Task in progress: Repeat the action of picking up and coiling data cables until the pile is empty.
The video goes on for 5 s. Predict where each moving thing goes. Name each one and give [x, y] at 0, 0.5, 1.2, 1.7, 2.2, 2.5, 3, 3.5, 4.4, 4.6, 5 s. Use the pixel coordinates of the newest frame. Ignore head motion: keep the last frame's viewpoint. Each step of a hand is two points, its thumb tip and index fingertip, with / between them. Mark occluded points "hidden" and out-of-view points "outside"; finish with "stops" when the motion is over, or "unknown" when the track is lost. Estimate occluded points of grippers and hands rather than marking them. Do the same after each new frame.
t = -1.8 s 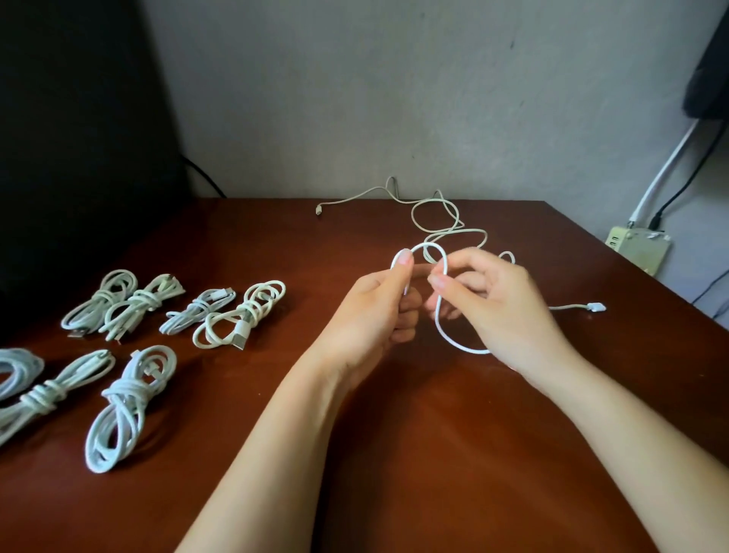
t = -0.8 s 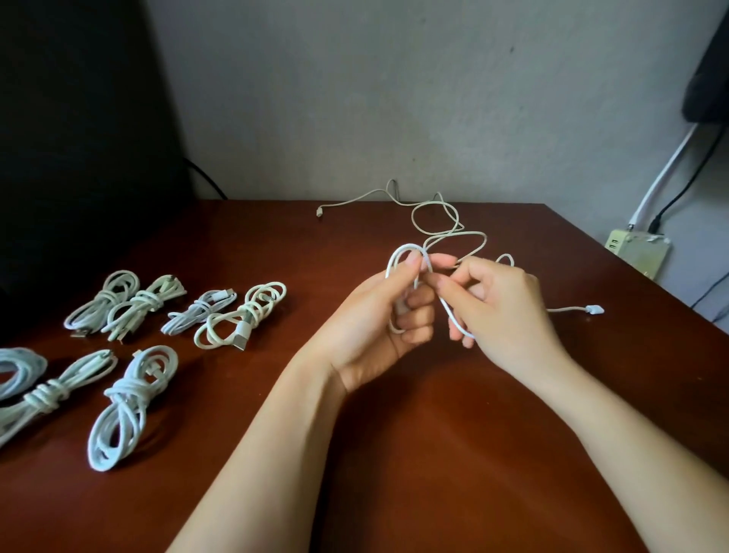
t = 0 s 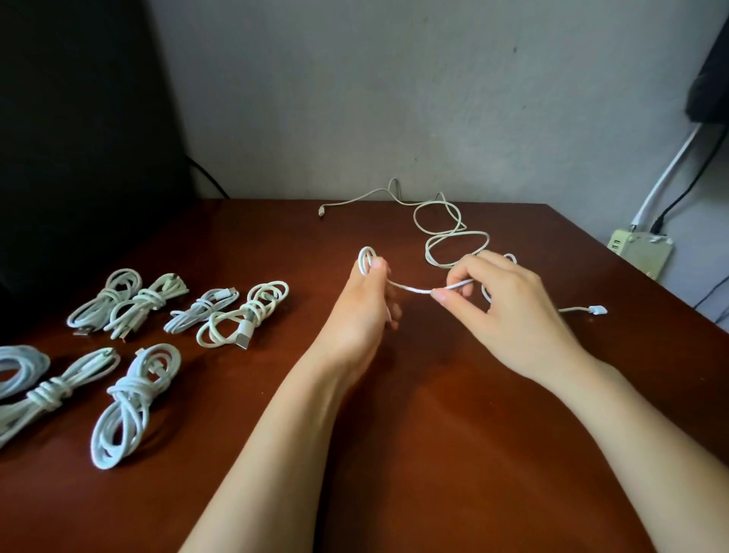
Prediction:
short white USB cable: [371, 258] [344, 285] [362, 304] [422, 311] [432, 311] [440, 325] [443, 320] [439, 306] [422, 273] [413, 284] [385, 276]
left hand: [378, 259]/[395, 274] [327, 244]/[339, 255] [354, 262]/[372, 267] [426, 274]/[438, 312] [451, 321]/[469, 329] [457, 306]/[472, 332] [434, 312]/[464, 326] [413, 265]/[430, 316] [411, 265]/[435, 287] [389, 269]/[395, 311] [369, 268]/[405, 283]
right hand: [435, 289]/[454, 296] [425, 287]/[435, 324] [422, 295]/[432, 309] [430, 279]/[443, 285] [427, 288]/[446, 296] [433, 283]/[456, 308] [438, 273]/[455, 298] [440, 271]/[448, 294] [437, 293]/[442, 285] [423, 316]/[426, 314] [409, 314]/[401, 315]

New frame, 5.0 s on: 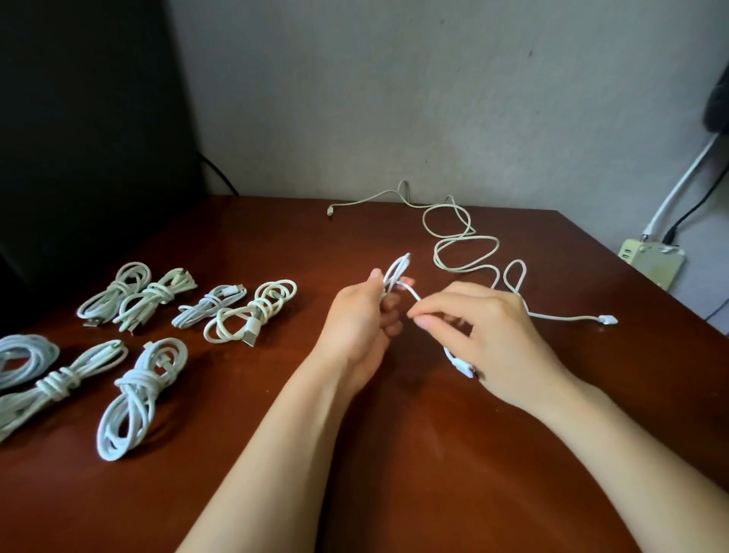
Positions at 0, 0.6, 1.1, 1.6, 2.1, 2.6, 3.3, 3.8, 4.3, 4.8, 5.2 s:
short white USB cable: [394, 278] [431, 306] [477, 345] [461, 284] [412, 282] [411, 275] [452, 316] [481, 329] [434, 271] [429, 278] [441, 282]
left hand: [378, 269]/[414, 286] [420, 297]/[417, 335] [467, 317]/[475, 362] [442, 289]/[456, 278] [392, 272]/[394, 270] [392, 265]/[397, 261] [447, 313]/[452, 305] [459, 314]/[469, 299] [419, 268]/[452, 266] [412, 276]/[436, 277] [428, 275]/[444, 278]
right hand: [417, 317]/[409, 318] [410, 353]/[409, 357] [471, 266]/[478, 276] [473, 278]/[474, 281] [423, 323]/[424, 327] [445, 294]/[435, 298] [440, 291]/[443, 300] [460, 282]/[464, 299] [451, 284]/[441, 284] [441, 287]/[441, 287] [452, 278]/[454, 302]

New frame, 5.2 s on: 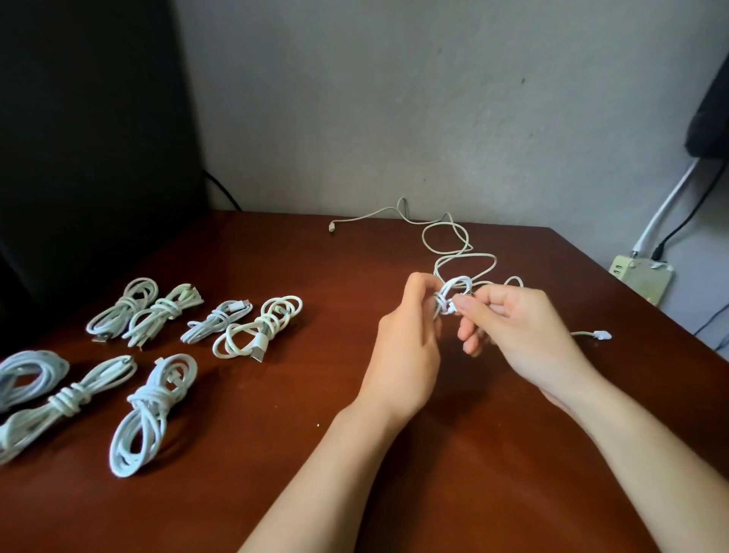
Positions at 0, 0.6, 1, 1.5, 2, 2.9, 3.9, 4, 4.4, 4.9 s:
short white USB cable: [444, 300] [455, 309] [457, 314] [469, 317] [451, 302] [452, 321] [453, 329] [454, 327] [464, 309] [459, 314]
left hand: [432, 293]/[447, 296] [437, 299]/[454, 311] [444, 306]/[457, 317] [467, 305]/[474, 311] [459, 310]/[468, 287] [466, 325]/[456, 298] [461, 342]/[451, 315] [465, 334]/[457, 311] [476, 315]/[465, 302] [483, 345]/[478, 343]
right hand: [455, 295]/[457, 319] [458, 295]/[467, 316] [458, 292]/[455, 285] [476, 282]/[469, 280] [470, 284]/[457, 275] [456, 311]/[446, 291] [454, 321]/[465, 317] [459, 314]/[467, 312] [467, 290]/[468, 279] [458, 292]/[464, 283]

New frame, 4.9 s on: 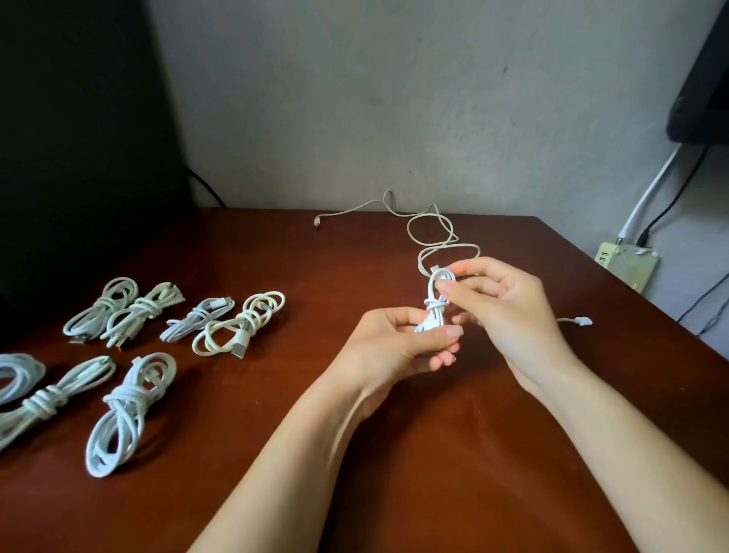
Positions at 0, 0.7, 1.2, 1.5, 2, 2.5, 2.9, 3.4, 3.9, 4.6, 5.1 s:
short white USB cable: [436, 304] [386, 334] [227, 370] [222, 382] [206, 413] stops
long off-white data cable: [447, 245] [447, 245] [447, 245] [447, 245] [447, 245] [447, 245] [429, 264] [392, 277] [408, 294] [426, 270] [436, 277]
left hand: [461, 334]/[456, 332] [397, 337]/[391, 315] [224, 369]/[214, 329] [201, 383]/[200, 351] [353, 295]/[342, 280] [419, 318]/[418, 312] [392, 296]/[398, 279] [384, 317]/[375, 275] [396, 297]/[401, 291] [388, 328]/[398, 290] [385, 282]/[382, 285]
right hand: [437, 282]/[442, 274] [390, 319]/[385, 305] [223, 372]/[220, 374] [213, 380]/[212, 377] [344, 291]/[338, 301] [460, 296]/[476, 259] [479, 309]/[448, 281] [433, 311]/[399, 307] [398, 349]/[396, 269] [429, 321]/[419, 310] [451, 296]/[441, 257]

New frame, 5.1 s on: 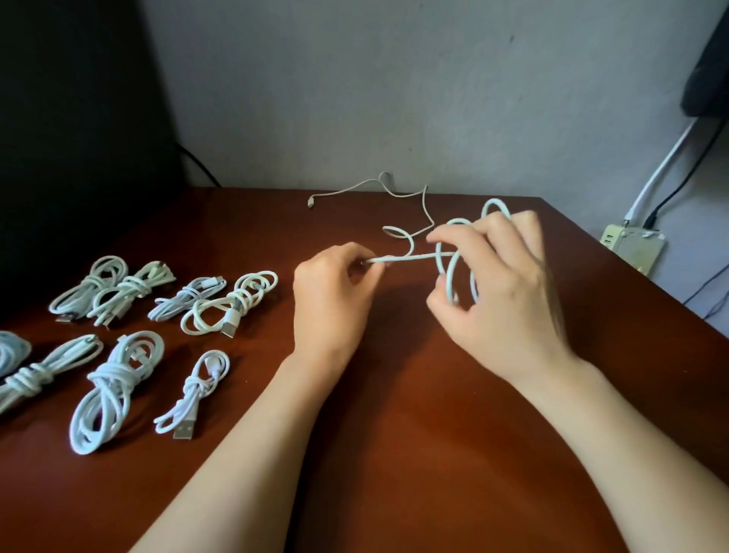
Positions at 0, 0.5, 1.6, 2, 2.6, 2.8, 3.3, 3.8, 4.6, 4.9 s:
long off-white data cable: [433, 255] [451, 240] [422, 255] [408, 262] [429, 219] [462, 241] [476, 271] [501, 273] [498, 216] [506, 214]
left hand: [379, 260]/[376, 263] [388, 253]/[403, 219] [369, 234]/[404, 262] [370, 305]/[381, 299] [337, 279]/[362, 268] [358, 275]/[383, 262] [336, 271]/[364, 252] [369, 236]/[365, 204] [414, 264]/[420, 253] [480, 302]/[463, 328]
right hand: [448, 273]/[437, 233] [434, 253]/[448, 263] [427, 281]/[430, 284] [423, 291]/[408, 292] [510, 213]/[494, 213] [526, 236]/[530, 229] [571, 190]/[572, 226] [395, 291]/[415, 268] [520, 214]/[486, 237] [525, 213]/[491, 224]

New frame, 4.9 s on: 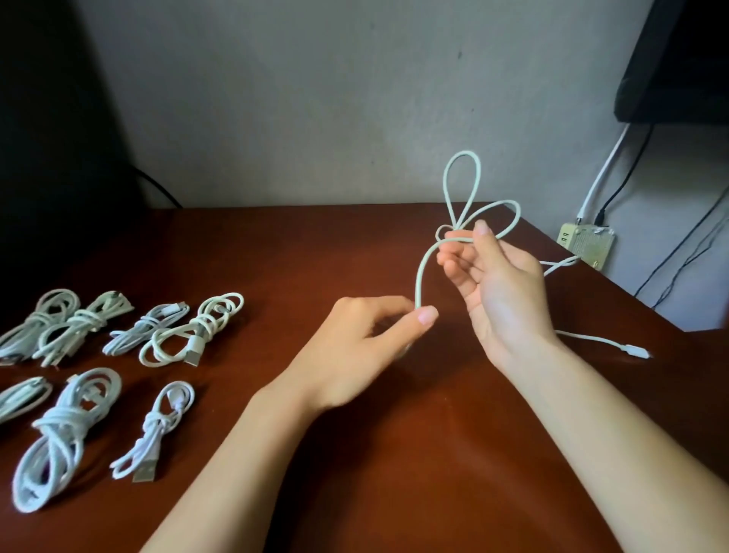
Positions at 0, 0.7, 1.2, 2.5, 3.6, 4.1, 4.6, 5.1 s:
long off-white data cable: [460, 223] [448, 249] [409, 241] [400, 275] [390, 369] [389, 370] [422, 377] [434, 355]
left hand: [441, 310]/[430, 336] [308, 255]/[339, 268] [327, 235]/[341, 261] [246, 226]/[296, 226] [185, 233]/[231, 222] [239, 228]/[277, 243] [346, 236]/[389, 309] [401, 283]/[404, 318]
right hand: [478, 221]/[448, 233] [490, 228]/[481, 241] [425, 258]/[433, 197] [348, 314]/[357, 320] [355, 281]/[370, 312] [353, 330]/[356, 340] [355, 317]/[375, 308] [383, 285]/[393, 271]

